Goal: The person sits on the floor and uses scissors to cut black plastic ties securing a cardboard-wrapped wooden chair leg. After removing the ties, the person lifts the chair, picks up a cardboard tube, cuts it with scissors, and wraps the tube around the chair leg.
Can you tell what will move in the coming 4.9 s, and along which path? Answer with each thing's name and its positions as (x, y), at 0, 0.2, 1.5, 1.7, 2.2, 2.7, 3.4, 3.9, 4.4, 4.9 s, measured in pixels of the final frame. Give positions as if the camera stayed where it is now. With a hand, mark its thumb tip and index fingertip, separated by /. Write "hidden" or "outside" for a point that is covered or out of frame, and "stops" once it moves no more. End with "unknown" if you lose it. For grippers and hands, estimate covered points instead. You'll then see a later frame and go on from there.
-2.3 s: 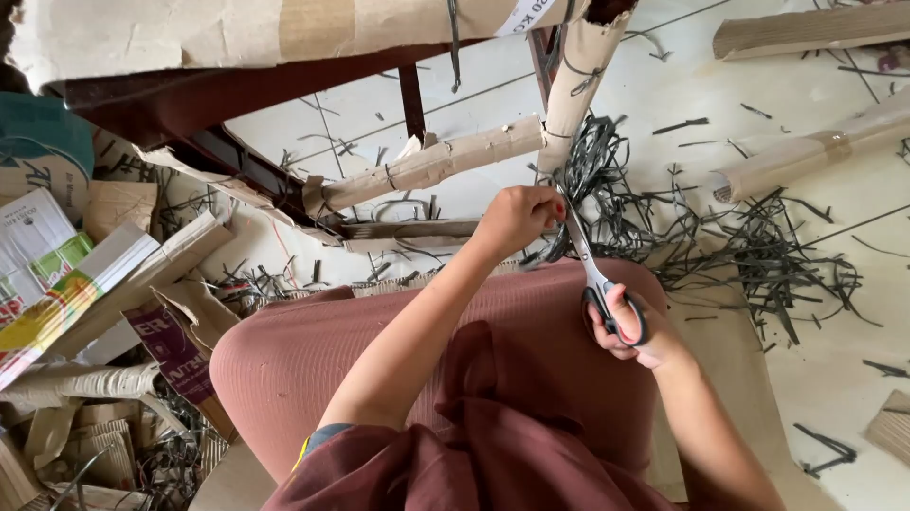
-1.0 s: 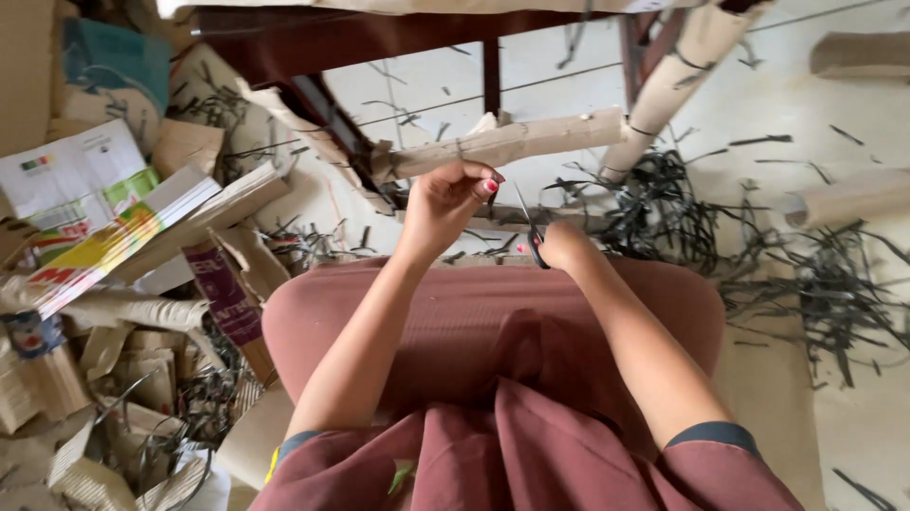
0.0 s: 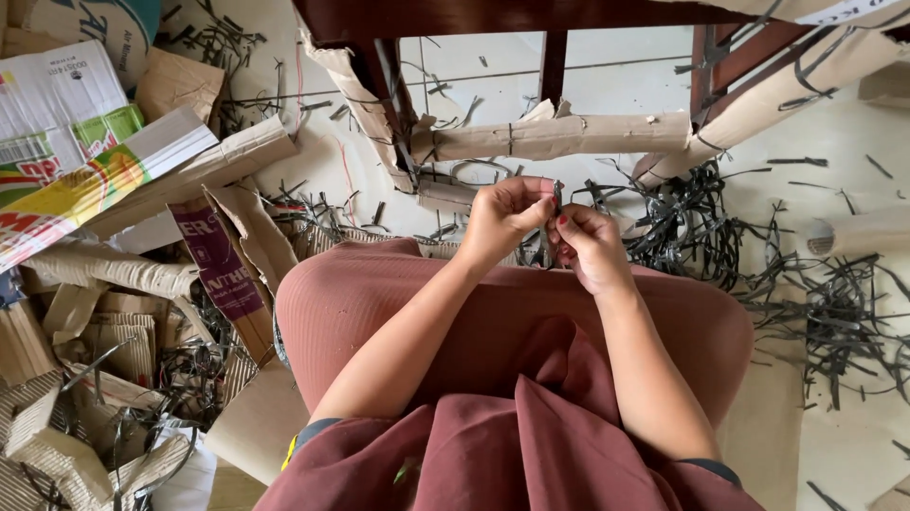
black plastic tie strip: (556, 202) (559, 206) (567, 211) (569, 212) (570, 214) (568, 218) (573, 218) (568, 200) (589, 211) (541, 209)
left hand: (553, 202)/(557, 189) (554, 206)/(561, 198) (567, 213)/(563, 208) (567, 214)/(563, 212) (569, 212)/(568, 205) (567, 215)/(568, 209) (567, 213)/(572, 209) (552, 185)/(556, 185) (554, 199)/(558, 184) (510, 155)/(522, 177)
right hand: (556, 213)/(554, 224) (557, 217)/(554, 232) (575, 209)/(576, 205) (579, 211)/(577, 208) (576, 216)/(574, 212) (573, 221)/(577, 218) (576, 215)/(580, 212) (599, 208)/(599, 206) (615, 200)/(610, 220) (559, 223)/(566, 234)

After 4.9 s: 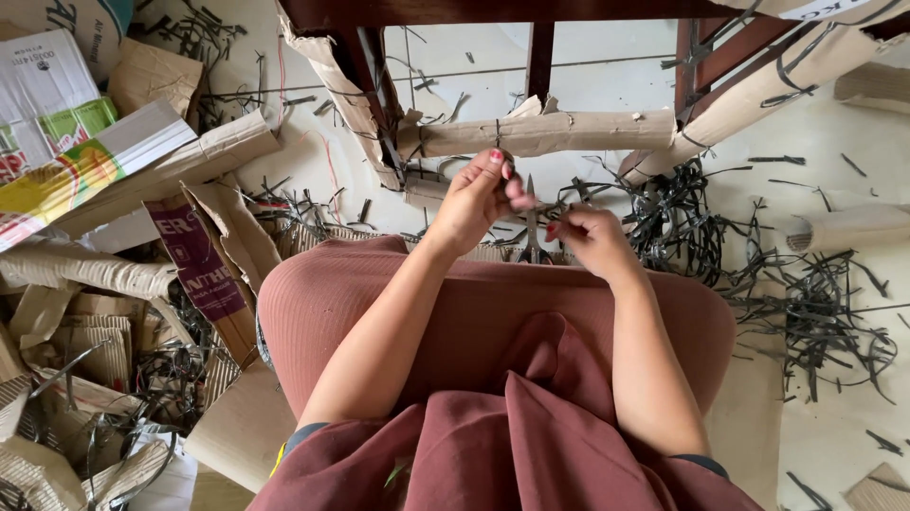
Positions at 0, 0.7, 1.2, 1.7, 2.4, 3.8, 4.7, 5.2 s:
black plastic tie strip: (529, 206) (573, 202) (550, 137) (576, 140) (562, 155) (566, 149) (576, 141) (566, 138)
left hand: (497, 152)/(509, 174) (539, 221)/(533, 215) (555, 159)/(566, 172) (564, 145)/(578, 158) (557, 170)/(563, 172) (560, 182)/(558, 183) (559, 147)/(565, 142) (554, 157)/(557, 133)
right hand: (546, 221)/(553, 231) (604, 193)/(589, 201) (576, 221)/(569, 221) (565, 147)/(571, 152) (558, 119)/(564, 121) (571, 157)/(565, 149) (576, 163)/(575, 162) (558, 166)/(561, 173)

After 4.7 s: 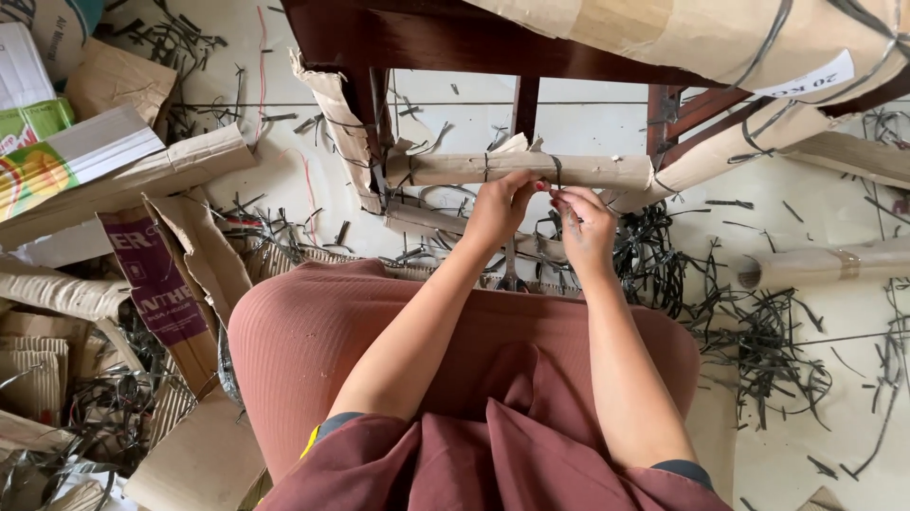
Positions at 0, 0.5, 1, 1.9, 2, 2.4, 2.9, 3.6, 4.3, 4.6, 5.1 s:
left hand: (539, 182)/(545, 178) (535, 192)/(539, 170) (539, 197)/(534, 143) (532, 206)/(529, 143) (535, 209)/(531, 144) (536, 201)/(536, 161) (546, 203)/(540, 204) (543, 227)/(539, 232) (548, 154)/(537, 150) (548, 151)/(544, 150) (555, 166)/(552, 164)
right hand: (555, 199)/(553, 197) (540, 202)/(542, 208) (540, 203)/(540, 206) (547, 186)/(550, 179) (553, 185)/(547, 185) (553, 196)/(548, 200) (557, 193)/(549, 190) (552, 138)/(540, 134) (552, 188)/(552, 190) (546, 188)/(555, 193) (552, 191)/(560, 195)

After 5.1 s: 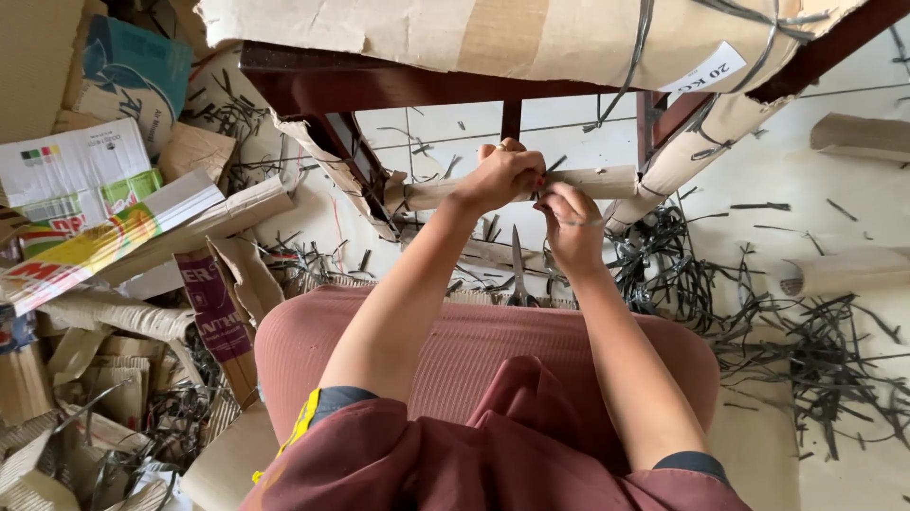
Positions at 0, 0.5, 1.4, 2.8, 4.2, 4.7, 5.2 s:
black-handled scissors: (519, 281) (519, 281) (519, 281) (520, 286) (597, 272) (568, 237) (569, 235)
left hand: (540, 181)/(536, 179) (533, 194)/(538, 170) (540, 190)/(538, 183) (509, 257)/(511, 230) (539, 179)/(535, 171) (544, 168)/(537, 169) (542, 163)/(542, 173)
right hand: (535, 203)/(543, 207) (549, 174)/(557, 173) (541, 183)/(536, 181) (508, 295)/(536, 294) (598, 283)/(584, 320) (551, 273)/(591, 306) (556, 244)/(592, 285)

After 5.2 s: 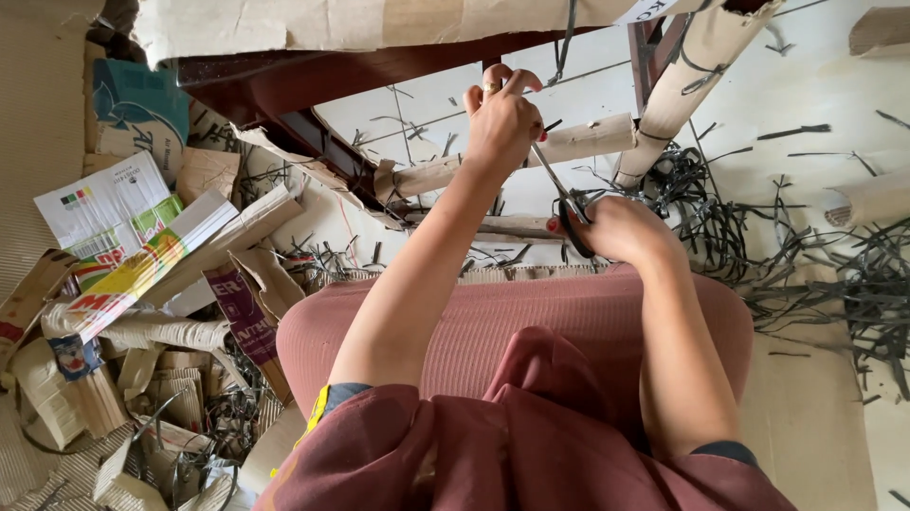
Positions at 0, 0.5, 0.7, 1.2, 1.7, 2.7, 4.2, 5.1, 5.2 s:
black-handled scissors: (566, 203) (573, 240) (549, 235) (538, 246) stops
black plastic tie strip: (540, 139) (512, 152) (512, 152) (512, 152) (512, 152) (512, 152) hidden hidden hidden
black plastic tie strip: hidden hidden hidden hidden (495, 231) (594, 143) (595, 155) (599, 178) (604, 174)
left hand: (534, 130)/(535, 141) (492, 195)/(490, 197) (450, 248)/(452, 235) (465, 233)/(459, 237) (486, 218)/(490, 211) (473, 197)/(475, 201) (591, 132)/(578, 145) (596, 160)/(601, 158) (603, 148)/(606, 146)
right hand: (553, 214)/(599, 251) (599, 268)/(611, 280) (571, 269)/(585, 268) (536, 273)/(555, 270) (491, 230)/(485, 235) (612, 167)/(597, 168) (584, 173)/(587, 163) (600, 187)/(583, 183) (607, 193)/(589, 188)

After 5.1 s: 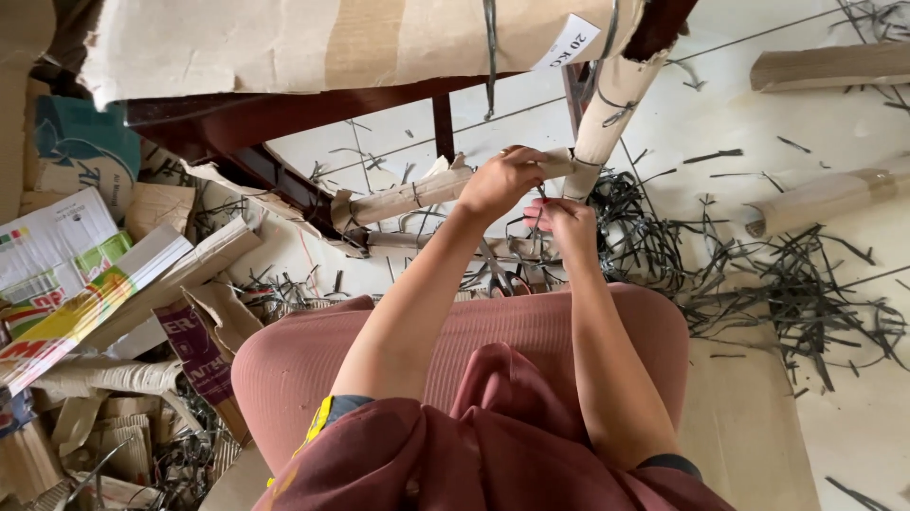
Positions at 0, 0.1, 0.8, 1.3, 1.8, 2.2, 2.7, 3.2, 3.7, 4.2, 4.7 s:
black plastic tie strip: (542, 196) (545, 192) (543, 178) (540, 167) (538, 169) (533, 172) (537, 171) (543, 184) (554, 177) (548, 173) (552, 163)
left hand: (539, 179)/(542, 178) (544, 169)/(546, 166) (544, 176)/(543, 175) (538, 165)/(536, 161) (522, 177)/(527, 147) (528, 181)/(525, 178) (515, 166)/(514, 160) (538, 171)/(540, 170) (541, 175)/(546, 177) (534, 180)/(543, 162) (530, 176)/(540, 149)
right hand: (543, 204)/(528, 201) (549, 209)/(533, 205) (548, 179)/(577, 164) (534, 172)/(534, 173) (537, 188)/(534, 189) (537, 183)/(538, 181) (545, 190)/(544, 194) (547, 203)/(546, 206) (564, 179)/(562, 172) (538, 179)/(544, 172) (539, 173)/(549, 171)

